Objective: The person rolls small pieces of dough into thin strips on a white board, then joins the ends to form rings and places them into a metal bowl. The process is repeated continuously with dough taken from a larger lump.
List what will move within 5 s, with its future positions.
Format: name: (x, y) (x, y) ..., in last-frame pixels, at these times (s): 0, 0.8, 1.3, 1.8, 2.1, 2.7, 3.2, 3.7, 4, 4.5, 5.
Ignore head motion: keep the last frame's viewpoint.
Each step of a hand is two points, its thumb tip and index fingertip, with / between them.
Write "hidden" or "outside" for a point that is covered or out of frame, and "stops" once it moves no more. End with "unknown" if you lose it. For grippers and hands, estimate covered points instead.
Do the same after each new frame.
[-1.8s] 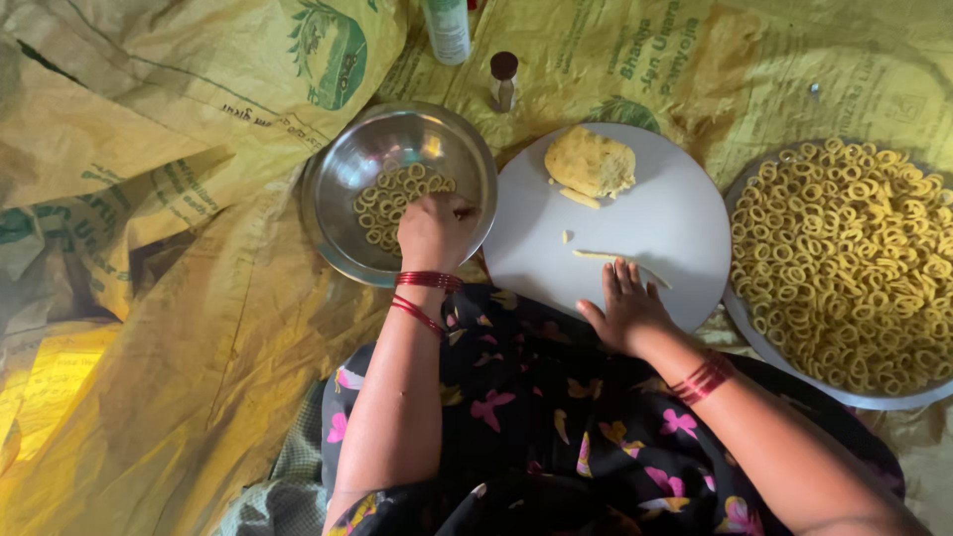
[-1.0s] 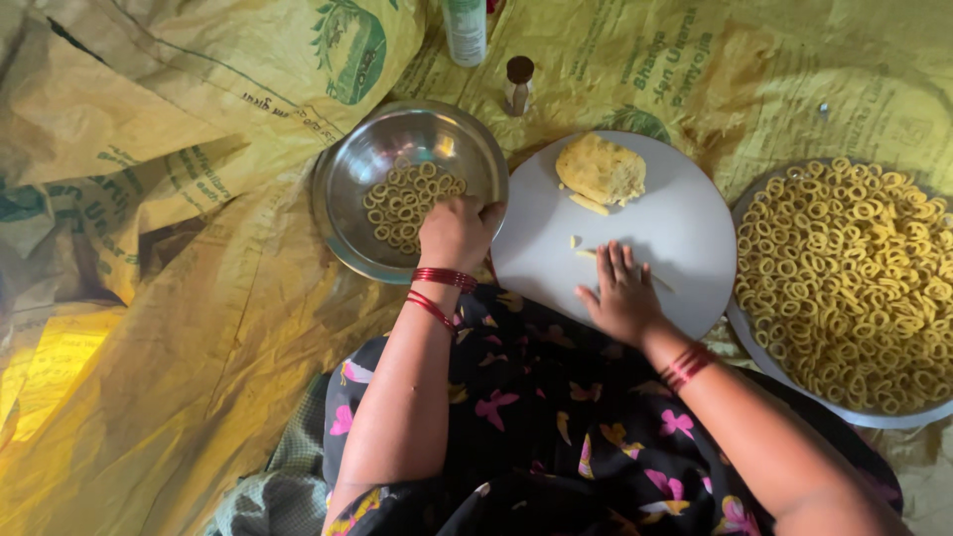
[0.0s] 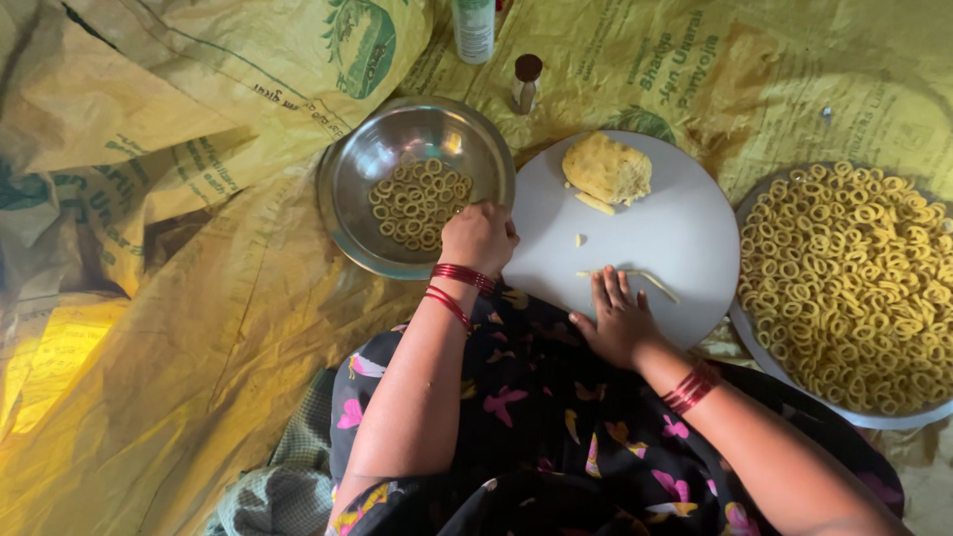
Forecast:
thin dough strip: (633, 272) (632, 273) (630, 274) (628, 269) (626, 273) (599, 282) (598, 301) hidden hidden hidden (657, 283)
left hand: (510, 237)/(511, 237) (514, 219)/(512, 220) (549, 231)/(536, 234) (540, 255)/(539, 258) (556, 259)/(536, 255) (580, 277)/(588, 263) (591, 284)/(593, 270) (587, 258)/(591, 254) (583, 250)/(585, 247) (590, 271)/(595, 266) (583, 267)/(583, 273)
right hand: (575, 316)/(598, 273) (571, 336)/(596, 294) (607, 322)/(635, 279) (590, 306)/(617, 261) (649, 294)/(655, 278) (613, 281)/(607, 280) (608, 281)/(599, 279) (643, 279)/(654, 264) (600, 289)/(589, 283) (619, 266)/(610, 245) (609, 277)/(601, 244)

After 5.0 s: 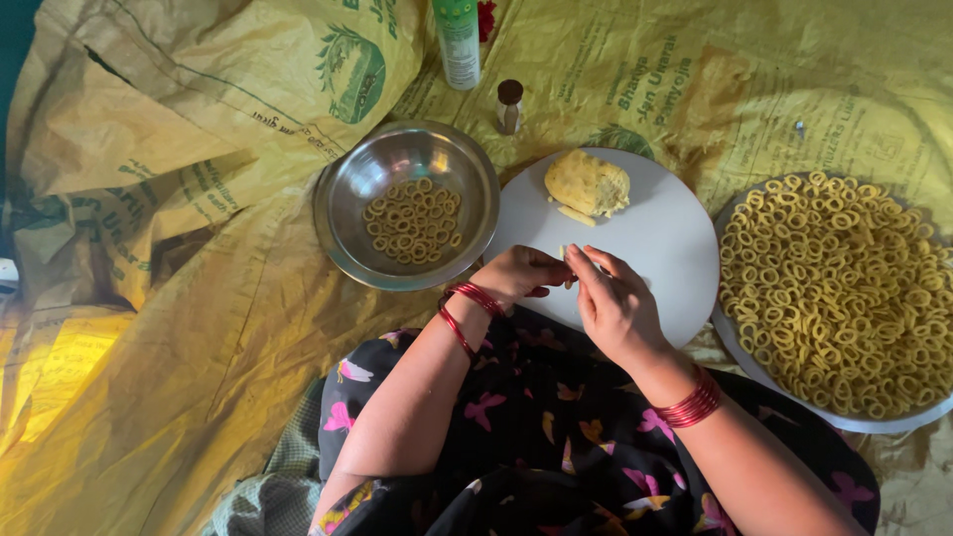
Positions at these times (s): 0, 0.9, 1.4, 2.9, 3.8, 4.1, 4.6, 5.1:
thin dough strip: (646, 283) (646, 283) (646, 283) (623, 283) (574, 285) (575, 281) (568, 267) (565, 265)
small dough ring: (569, 278) (562, 251) (484, 207) hidden hidden hidden hidden hidden
left hand: (567, 272)/(569, 279) (549, 244)/(560, 245) (473, 215)/(482, 213) (472, 206)/(467, 209) (572, 278)/(565, 301) (573, 277)/(568, 288) (562, 263)/(563, 271) (554, 249)/(556, 254)
right hand: (585, 278)/(572, 246) (591, 303)/(587, 252) (589, 325)/(570, 286) (633, 278)/(628, 274) (581, 284)/(575, 280) (587, 275)/(575, 267) (569, 288)/(564, 285) (580, 278)/(579, 265)

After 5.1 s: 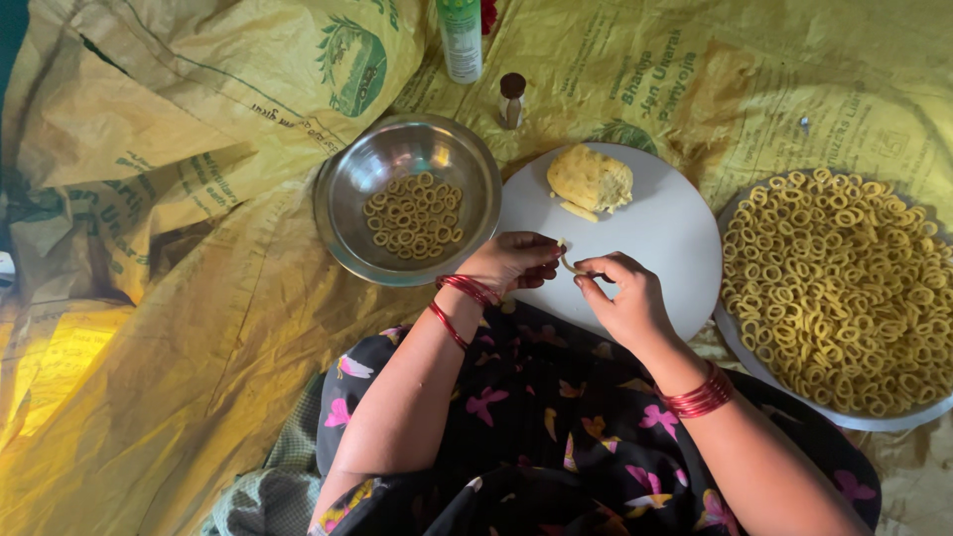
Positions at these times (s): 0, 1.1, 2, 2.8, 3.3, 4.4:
thin dough strip: (567, 264) (577, 275) (569, 268) (560, 245) (553, 246) (526, 219)
left hand: (556, 247)/(558, 253) (573, 276)/(568, 283) (562, 270)/(563, 270) (552, 260)/(559, 245) (550, 253)/(559, 250) (524, 236)/(536, 218)
right hand: (582, 278)/(581, 264) (575, 284)/(589, 267) (599, 316)/(603, 280) (600, 324)/(611, 304) (602, 326)/(614, 306) (591, 325)/(617, 313)

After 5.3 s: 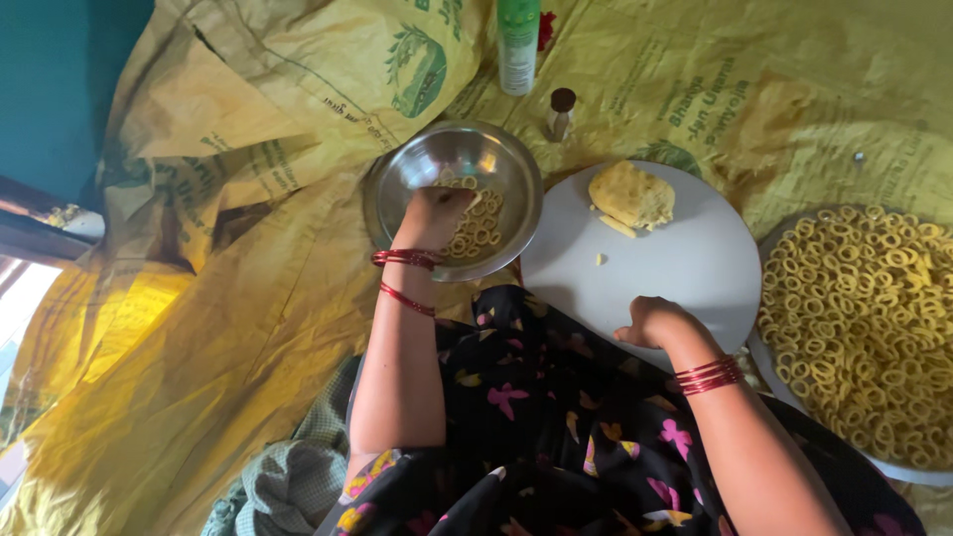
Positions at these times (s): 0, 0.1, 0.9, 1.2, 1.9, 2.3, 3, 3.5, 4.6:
short thick dough piece: (618, 228) (618, 228) (618, 228) (618, 228) (618, 228) (603, 226) (649, 276) (646, 265) hidden
left hand: (470, 194)/(466, 199) (458, 188)/(449, 196) (481, 185)/(467, 198) (462, 171)/(458, 189) (497, 174)/(492, 178) (500, 164)/(494, 184) (510, 184)/(501, 182) (507, 170)/(500, 184) (620, 346)/(616, 339)
right hand: (617, 338)/(645, 328) (619, 337)/(645, 327) (618, 341)/(643, 328) (620, 340)/(643, 327) (636, 251)/(643, 246) (610, 244)/(624, 243) (647, 289)/(662, 292) (606, 314)/(638, 278) (647, 273)/(650, 257)

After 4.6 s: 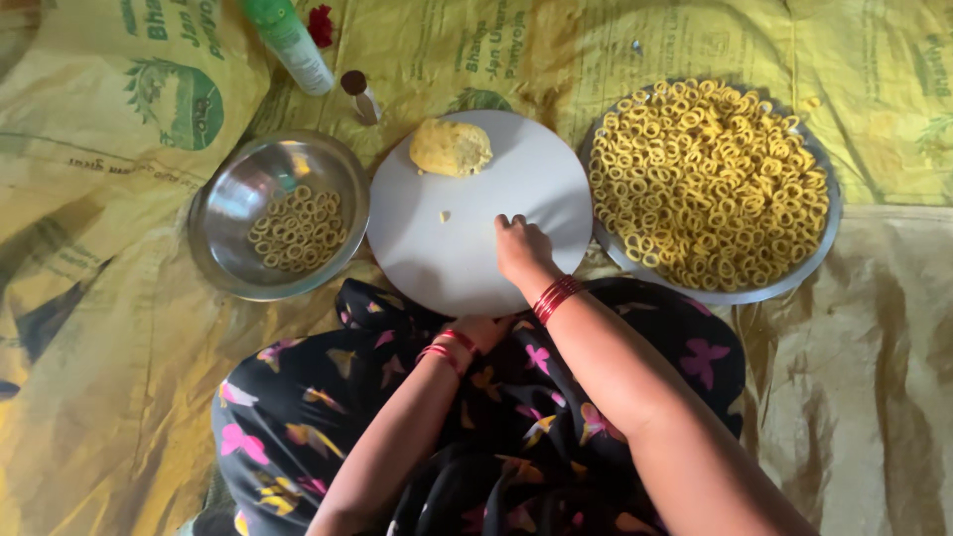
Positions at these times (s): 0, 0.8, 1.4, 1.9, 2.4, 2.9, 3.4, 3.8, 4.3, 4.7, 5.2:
left hand: (515, 317)/(513, 310) (482, 294)/(472, 297) (470, 296)/(453, 254) (476, 301)/(453, 249) (470, 299)/(453, 250) stops
right hand: (507, 244)/(505, 228) (523, 276)/(523, 232) (532, 267)/(522, 218) (510, 247)/(537, 209) (505, 242)/(533, 206) (510, 245)/(533, 208) (515, 247)/(542, 209) (492, 268)/(514, 228) (489, 270)/(507, 228) (474, 302)/(475, 258) (475, 294)/(473, 252)

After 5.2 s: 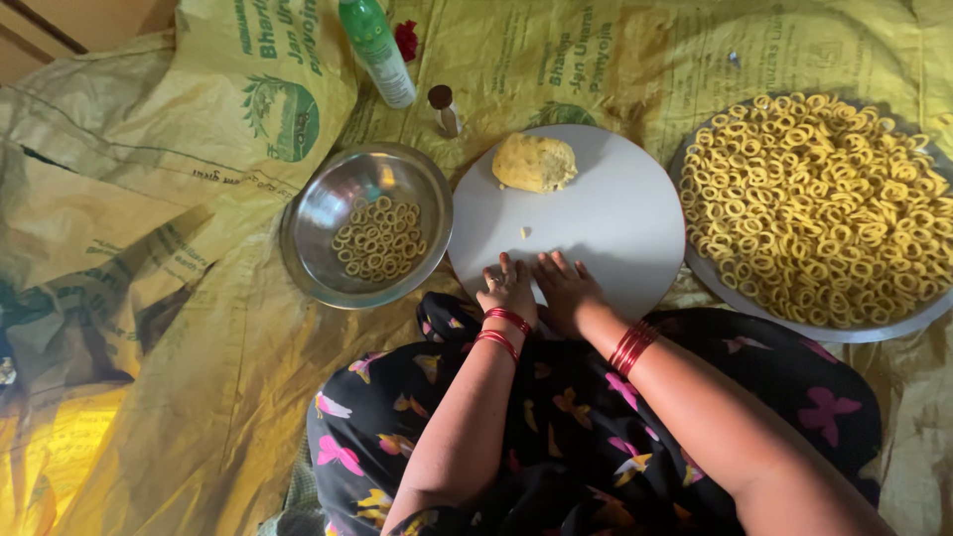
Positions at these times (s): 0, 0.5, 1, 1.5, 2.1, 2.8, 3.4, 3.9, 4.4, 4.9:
short thick dough piece: hidden hidden (563, 244) (574, 246) (592, 235) (586, 232) (578, 254) (583, 237) (578, 249) (578, 264)
right hand: (535, 308)/(535, 263) (538, 291)/(547, 246) (548, 277)/(564, 232) (563, 271)/(578, 226) (607, 241)/(621, 199) (559, 269)/(602, 224) (534, 314)/(546, 265) (551, 277)/(568, 232) (547, 286)/(552, 238) (546, 316)/(548, 258)

